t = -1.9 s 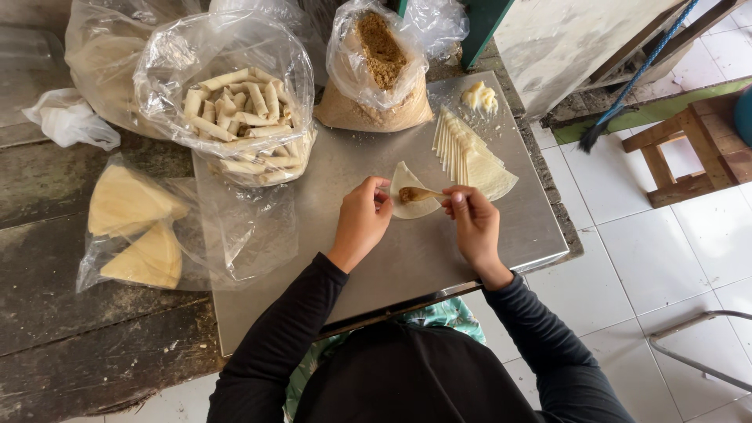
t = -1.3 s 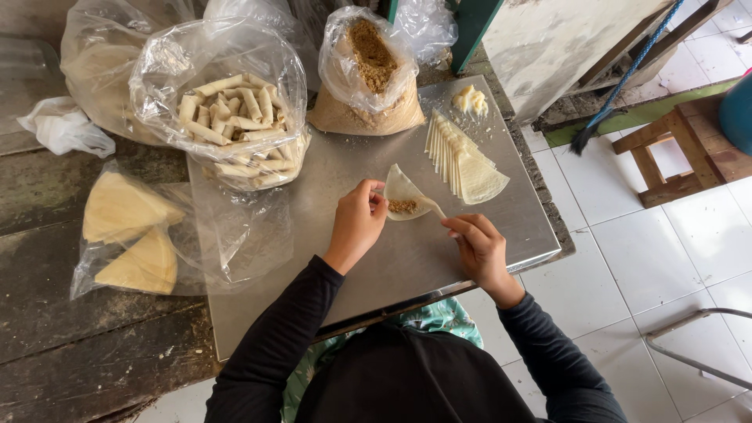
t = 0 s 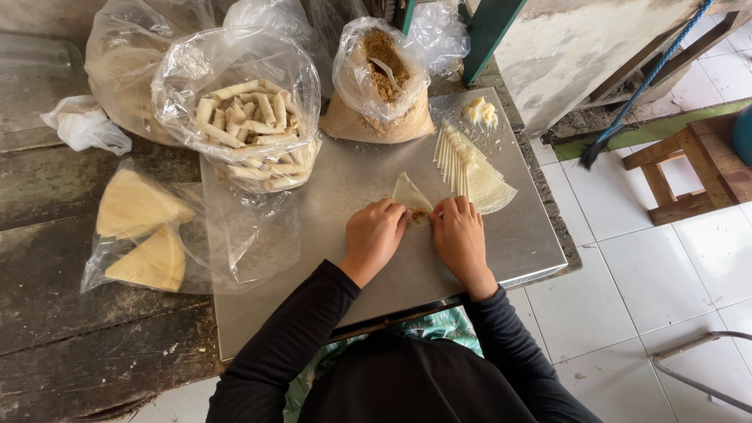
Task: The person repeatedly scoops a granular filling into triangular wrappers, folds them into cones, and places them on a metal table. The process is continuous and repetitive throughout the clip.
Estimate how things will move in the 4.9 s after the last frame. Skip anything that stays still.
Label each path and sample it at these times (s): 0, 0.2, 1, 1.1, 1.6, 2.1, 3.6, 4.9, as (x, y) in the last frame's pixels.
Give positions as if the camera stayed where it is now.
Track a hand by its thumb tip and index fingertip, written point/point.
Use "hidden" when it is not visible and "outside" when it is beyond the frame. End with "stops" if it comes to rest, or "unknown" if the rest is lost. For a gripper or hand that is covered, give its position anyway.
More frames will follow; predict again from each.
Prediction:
pale triangular pastry wrapper: (410, 199) (409, 200) (408, 197) (408, 198) (407, 196) (404, 198) (406, 202) (411, 230)
left hand: (407, 216)/(400, 216) (406, 220)/(401, 220) (410, 226)/(402, 219) (409, 233)/(401, 220) (410, 224)/(402, 215) (410, 228)/(400, 219) (406, 210)/(397, 209) (401, 234)/(397, 233)
right hand: (432, 215)/(439, 213) (423, 218)/(430, 209) (419, 221)/(412, 210) (421, 223)/(412, 211) (415, 221)/(409, 210) (414, 217)/(409, 213) (414, 208)/(420, 201) (420, 231)/(422, 227)

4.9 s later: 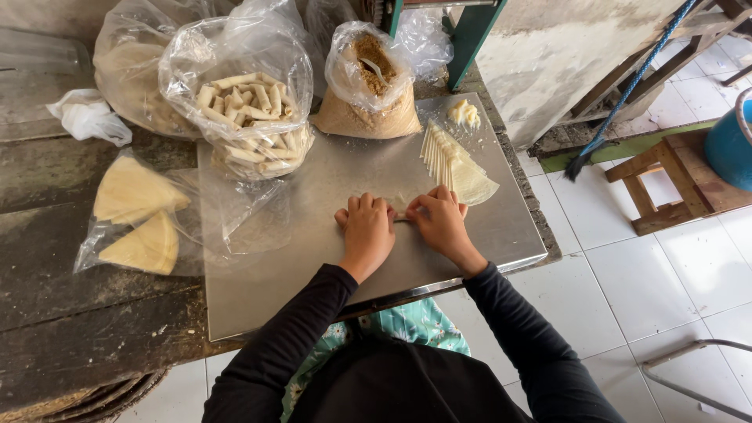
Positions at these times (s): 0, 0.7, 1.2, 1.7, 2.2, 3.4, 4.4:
small plastic spoon: (371, 67) (371, 67) (371, 67) (371, 67) (371, 67) (371, 67) (389, 48)
pale triangular pastry wrapper: (401, 213) (399, 199) (399, 184) hidden hidden hidden hidden
pale triangular pastry wrapper: hidden hidden hidden (471, 175) (474, 174) (399, 178) (393, 180)
left hand: (390, 216)/(387, 214) (385, 186)/(384, 171) (403, 186)/(393, 180) (305, 95)/(291, 74) (457, 197)/(463, 193) (387, 189)/(380, 179) (377, 188)/(370, 185)
right hand: (409, 213)/(411, 210) (400, 186)/(408, 175) (427, 138)/(432, 135) (502, 156)/(503, 158) (473, 201)/(476, 184) (406, 107)/(419, 82) (419, 26)/(407, 30)

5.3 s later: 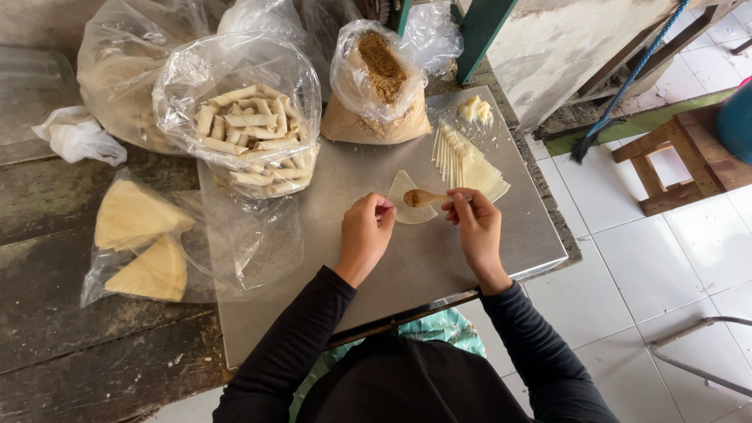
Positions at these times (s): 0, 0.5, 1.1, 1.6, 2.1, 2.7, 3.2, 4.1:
small plastic spoon: (429, 196) (411, 212) (440, 171) (381, 74) stops
left hand: (394, 208)/(388, 206) (391, 207)/(386, 200) (391, 206)/(387, 201) (402, 206)/(400, 203) (406, 208)/(403, 204) (406, 209)/(405, 205) (411, 219)/(404, 211) (397, 195)/(398, 198)
right hand: (459, 195)/(449, 193) (427, 241)/(419, 227) (469, 187)/(466, 182) (426, 127)/(429, 109) (436, 212)/(444, 206) (433, 210)/(442, 206) (418, 216)/(420, 200) (407, 199)/(411, 195)

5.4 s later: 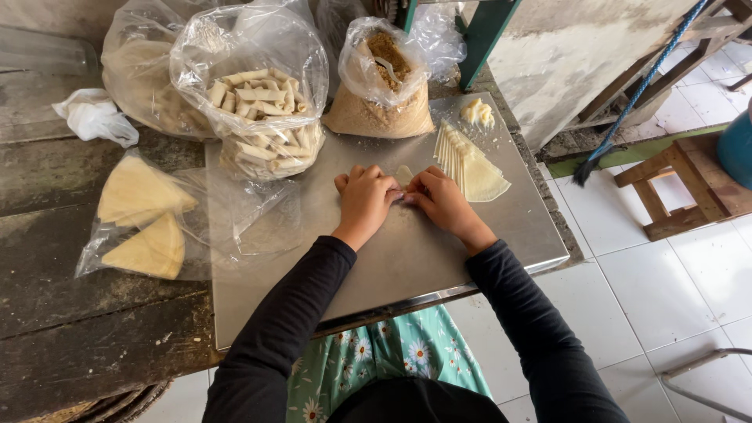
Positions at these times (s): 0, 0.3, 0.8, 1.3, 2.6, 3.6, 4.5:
pale triangular pastry wrapper: hidden hidden hidden hidden (490, 179) (491, 180) (419, 182)
left hand: (400, 191)/(396, 190) (395, 186)/(390, 188) (395, 194)/(395, 196) (393, 179)/(382, 160) (429, 163)/(433, 159) (470, 181)/(471, 174) (394, 181)/(381, 180)
right hand: (407, 197)/(413, 190) (405, 186)/(413, 182) (410, 194)/(412, 190) (406, 172)/(418, 157) (486, 118)/(484, 124) (483, 180)/(483, 172) (418, 163)/(415, 158)

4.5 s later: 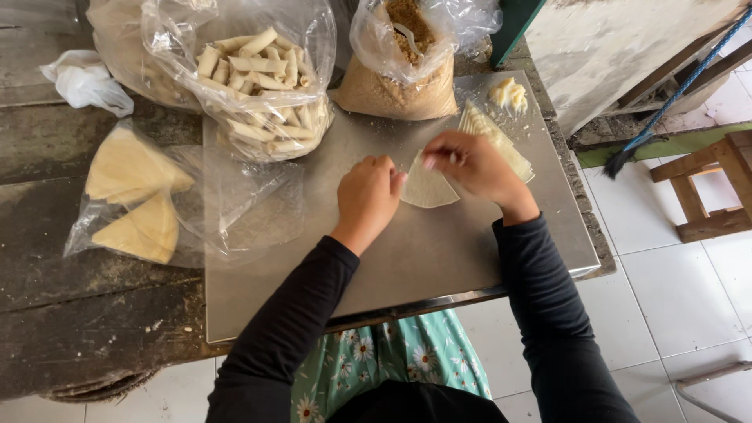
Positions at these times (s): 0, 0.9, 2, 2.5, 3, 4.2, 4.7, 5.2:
small plastic spoon: (407, 38) (396, 6) (420, 30) (453, 34) (441, 185) (458, 56) (401, 44) (401, 44)
left hand: (402, 177)/(389, 176) (403, 189)/(393, 188) (403, 192)/(396, 179) (400, 192)/(396, 179) (399, 196)/(395, 182) (397, 190)/(397, 181) (414, 195)/(406, 186) (413, 195)/(411, 194)
right hand: (429, 161)/(427, 155) outside outside/(441, 4) (509, 15)/(494, 23) (481, 167)/(467, 172) (485, 81)/(479, 79) (441, 175)/(442, 163) (441, 201)/(450, 197)

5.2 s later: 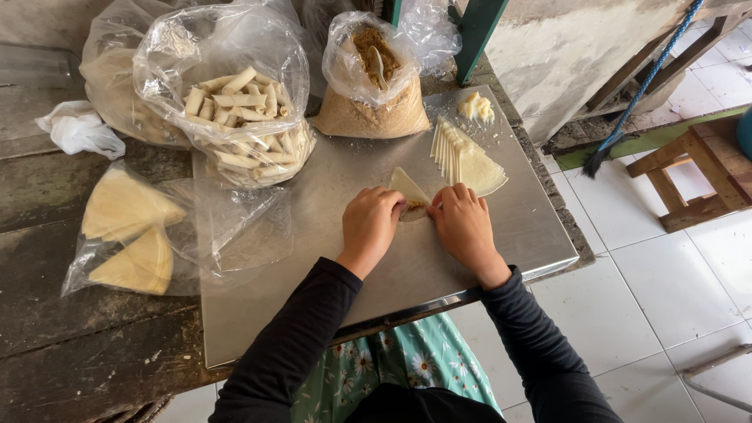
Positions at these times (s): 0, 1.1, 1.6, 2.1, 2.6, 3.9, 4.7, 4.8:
left hand: (403, 204)/(400, 203) (405, 212)/(398, 209) (399, 197)/(396, 194) (401, 201)/(394, 203) (402, 199)/(396, 201) (389, 159)/(383, 153) (334, 85)/(313, 74) (408, 144)/(409, 133)
right hand: (430, 208)/(438, 204) (413, 202)/(410, 201) (405, 201)/(412, 194) (412, 198)/(416, 196) (415, 200)/(417, 195) (403, 160)/(415, 153) (485, 100)/(482, 110) (488, 97)/(488, 104)

